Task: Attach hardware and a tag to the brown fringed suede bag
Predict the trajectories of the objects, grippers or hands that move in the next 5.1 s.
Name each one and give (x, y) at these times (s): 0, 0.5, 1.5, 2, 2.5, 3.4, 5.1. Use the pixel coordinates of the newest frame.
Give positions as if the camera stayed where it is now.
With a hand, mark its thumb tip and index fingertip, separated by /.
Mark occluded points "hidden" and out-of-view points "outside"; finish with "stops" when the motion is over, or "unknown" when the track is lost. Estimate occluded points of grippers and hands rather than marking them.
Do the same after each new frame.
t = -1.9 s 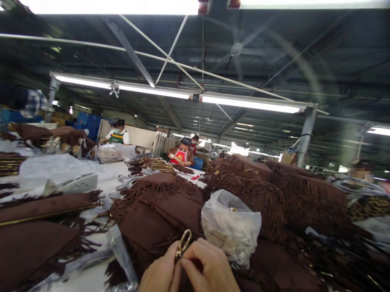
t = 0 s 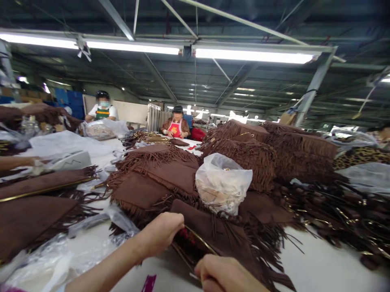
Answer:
gold metal clasp: hidden hidden hidden (195, 227) (194, 227) (187, 227) (189, 235)
brown fringed suede bag: (216, 242) (213, 242) (213, 235) (213, 235) (213, 234) (212, 234) (211, 228)
left hand: (180, 225)/(176, 236) (184, 237)/(189, 237) (179, 227)/(183, 225) (179, 235)/(184, 231) (186, 228)/(184, 224) (180, 237)/(184, 231) (183, 225)/(182, 233)

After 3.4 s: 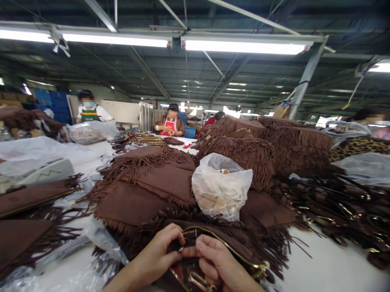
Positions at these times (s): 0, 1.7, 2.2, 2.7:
gold metal clasp: (184, 247) (187, 260) (184, 258) (185, 252)
left hand: (177, 259)/(180, 251) (179, 248)/(178, 257) (183, 233)/(176, 249) (187, 244)/(183, 253)
right hand: (196, 241)/(200, 253) (185, 250)/(191, 255) (203, 250)/(195, 236) (190, 247)/(186, 252)

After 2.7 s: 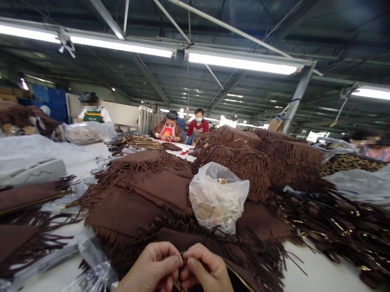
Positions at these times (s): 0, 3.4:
brown fringed suede bag: (210, 261) (195, 280)
left hand: (185, 257)/(178, 267) outside
right hand: (187, 261)/(182, 266) outside

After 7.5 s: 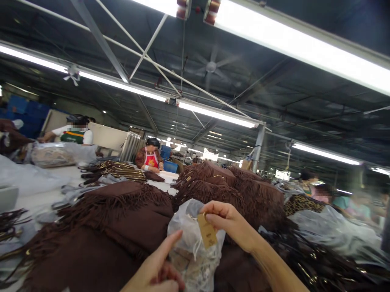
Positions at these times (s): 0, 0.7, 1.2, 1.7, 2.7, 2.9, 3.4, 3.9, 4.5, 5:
tan paper tag with string: (207, 230) outside outside outside hidden hidden hidden hidden hidden hidden
left hand: (179, 289)/(181, 229) outside outside outside unknown
right hand: (204, 217)/(200, 218) outside/(221, 289) outside outside outside outside outside outside outside outside

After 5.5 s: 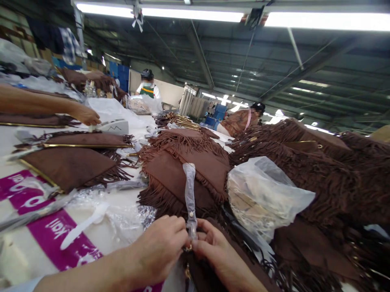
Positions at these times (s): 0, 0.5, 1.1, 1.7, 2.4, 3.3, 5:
brown fringed suede bag: (225, 266) (230, 266) (236, 256) (232, 256) (229, 257) (229, 255) (188, 129)
left hand: (179, 247)/(183, 251) (175, 233)/(178, 239) (189, 230)/(187, 234) (184, 240)/(183, 248) (187, 235)/(188, 233) (168, 197)/(161, 190) (180, 136)/(180, 133)
right hand: (190, 245)/(188, 228) (193, 252)/(189, 236) (189, 241)/(191, 250) (193, 234)/(193, 246) (207, 244)/(204, 242) (196, 252)/(191, 249) unknown

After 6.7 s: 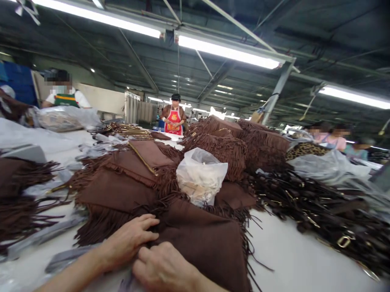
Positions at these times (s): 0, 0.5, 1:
brown fringed suede bag: (201, 247) (200, 238) (207, 236)
left hand: (143, 244)/(160, 241) (153, 247)/(156, 247) (158, 223)/(164, 227)

